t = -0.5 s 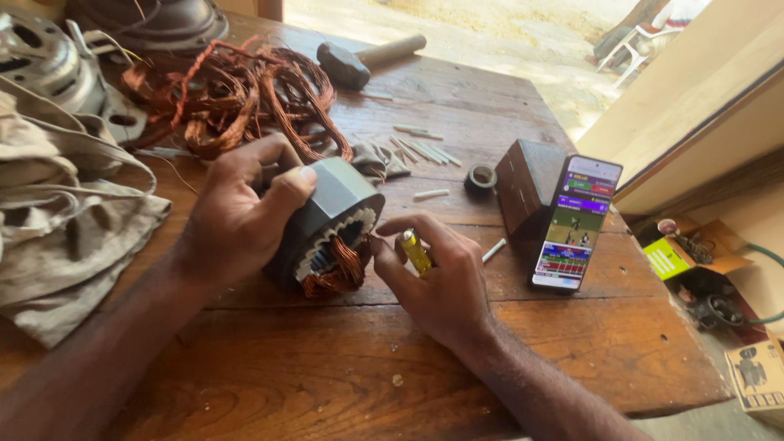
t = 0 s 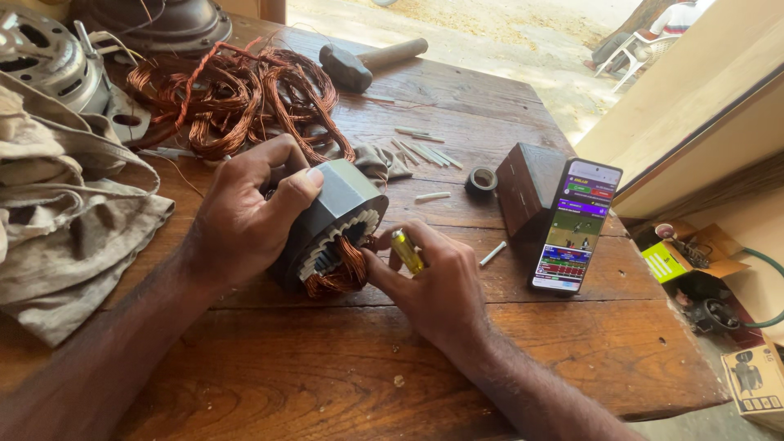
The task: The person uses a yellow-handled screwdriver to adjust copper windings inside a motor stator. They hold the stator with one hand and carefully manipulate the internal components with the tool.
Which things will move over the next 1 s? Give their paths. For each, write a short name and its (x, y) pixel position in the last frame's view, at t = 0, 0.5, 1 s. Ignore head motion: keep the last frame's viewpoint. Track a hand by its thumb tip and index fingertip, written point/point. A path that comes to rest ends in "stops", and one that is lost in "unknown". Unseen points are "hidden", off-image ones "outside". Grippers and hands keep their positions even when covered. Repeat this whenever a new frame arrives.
yellow-handled screwdriver: (410, 256) (438, 256) (434, 228)
right hand: (367, 257)/(384, 245) (464, 204)/(433, 222) (459, 213)/(443, 214)

